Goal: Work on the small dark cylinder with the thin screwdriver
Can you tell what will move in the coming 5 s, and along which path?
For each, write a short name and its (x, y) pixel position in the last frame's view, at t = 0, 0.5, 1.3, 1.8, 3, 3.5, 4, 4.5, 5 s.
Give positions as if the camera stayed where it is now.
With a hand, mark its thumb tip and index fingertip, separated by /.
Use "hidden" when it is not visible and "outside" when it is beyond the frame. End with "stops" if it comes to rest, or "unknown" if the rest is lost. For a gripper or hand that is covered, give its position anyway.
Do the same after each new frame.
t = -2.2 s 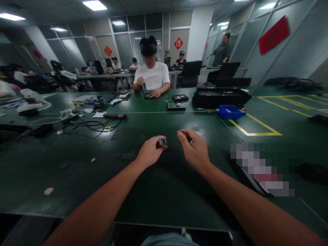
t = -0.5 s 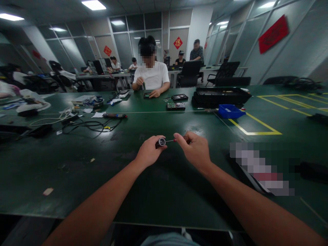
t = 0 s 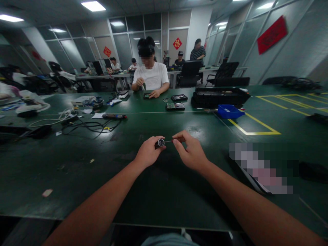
thin red-handled screwdriver: (173, 141) (176, 138) (177, 137) (174, 141) (175, 138) (179, 137) (174, 140) (175, 136) (178, 137)
right hand: (174, 140)/(173, 139) (180, 133)/(178, 133) (181, 131)/(179, 133) (174, 136)/(183, 144) (177, 135)/(176, 134) (185, 129)/(181, 132) (174, 136)/(177, 140) (180, 130)/(177, 133) (183, 129)/(179, 133)

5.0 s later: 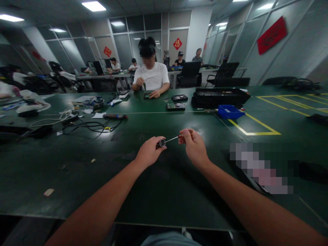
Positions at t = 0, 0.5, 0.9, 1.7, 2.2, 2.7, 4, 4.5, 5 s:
small dark cylinder with silver rim: (161, 143) (160, 143) (160, 143) (162, 147) (161, 146) (161, 147) (165, 149) (164, 148) (161, 143)
thin red-handled screwdriver: (179, 137) (176, 138) (176, 138) (179, 140) (183, 137) hidden (176, 146) (176, 144) (178, 141)
left hand: (165, 147)/(166, 139) (164, 146)/(164, 138) (165, 147)/(165, 138) (165, 151)/(167, 142) (165, 150)/(166, 141) (165, 151)/(166, 141) (172, 154)/(174, 147) (169, 152)/(173, 144) (165, 147)/(165, 138)
right hand: (184, 129)/(180, 133) (180, 133)/(177, 135) (178, 134)/(176, 136) (181, 134)/(179, 137) (178, 136)/(176, 138) (174, 157)/(175, 158) (169, 147)/(171, 145) (169, 145)/(171, 142) (181, 135)/(178, 134)

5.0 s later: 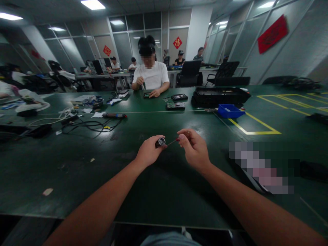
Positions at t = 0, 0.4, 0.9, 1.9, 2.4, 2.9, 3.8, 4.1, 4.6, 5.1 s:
right hand: (181, 134)/(177, 133) (178, 136)/(176, 134) (173, 138)/(181, 143) (178, 134)/(176, 133) (184, 130)/(180, 133) (176, 136)/(176, 137) (183, 131)/(180, 133) (175, 135)/(179, 140) (173, 137)/(178, 142) (176, 137)/(174, 139)

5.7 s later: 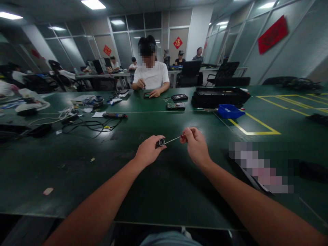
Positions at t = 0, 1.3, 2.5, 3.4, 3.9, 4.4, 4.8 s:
left hand: (165, 147)/(165, 138) (165, 147)/(165, 139) (165, 149)/(165, 140) (163, 149)/(164, 141) (159, 147)/(160, 140) (158, 149)/(160, 142) (163, 147)/(166, 141)
right hand: (185, 127)/(184, 133) (177, 134)/(177, 137) (182, 130)/(180, 134) (179, 139)/(175, 138) (167, 145)/(163, 137) (169, 146)/(166, 145) (166, 146)/(162, 145)

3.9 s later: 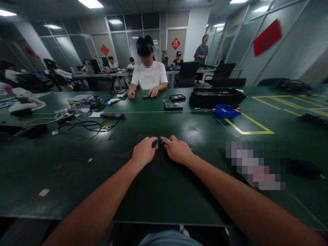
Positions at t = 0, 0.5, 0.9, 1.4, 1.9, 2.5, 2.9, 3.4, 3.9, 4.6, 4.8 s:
thin red-handled screwdriver: hidden hidden hidden (171, 143) (171, 144) (171, 144) (172, 143) (184, 136) (174, 135) (174, 135) (172, 138)
left hand: (157, 147)/(158, 140) (157, 149)/(158, 142) (161, 147)/(164, 141) (163, 147)/(168, 140) (163, 148)/(168, 142) (162, 148)/(168, 140) (164, 148)/(169, 141) (163, 145)/(163, 138) stops
right hand: (165, 145)/(161, 137) (167, 145)/(164, 145) (164, 145)/(160, 144) (165, 144)/(164, 140) (165, 144)/(165, 145) (165, 144)/(164, 145) (166, 143)/(169, 143) (176, 132)/(174, 135) (177, 132)/(176, 130) (178, 131)/(176, 132) (173, 134)/(180, 141)

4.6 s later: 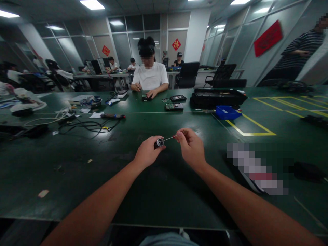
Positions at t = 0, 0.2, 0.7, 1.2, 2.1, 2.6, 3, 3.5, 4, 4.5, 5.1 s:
right hand: (178, 132)/(177, 133) (173, 136)/(180, 143) (175, 138)/(173, 138) (175, 138)/(172, 137) (181, 131)/(178, 134) (172, 136)/(175, 140) (175, 137)/(173, 136) (183, 129)/(180, 134) (180, 131)/(177, 133) (172, 135)/(178, 141) (172, 139)/(171, 138)

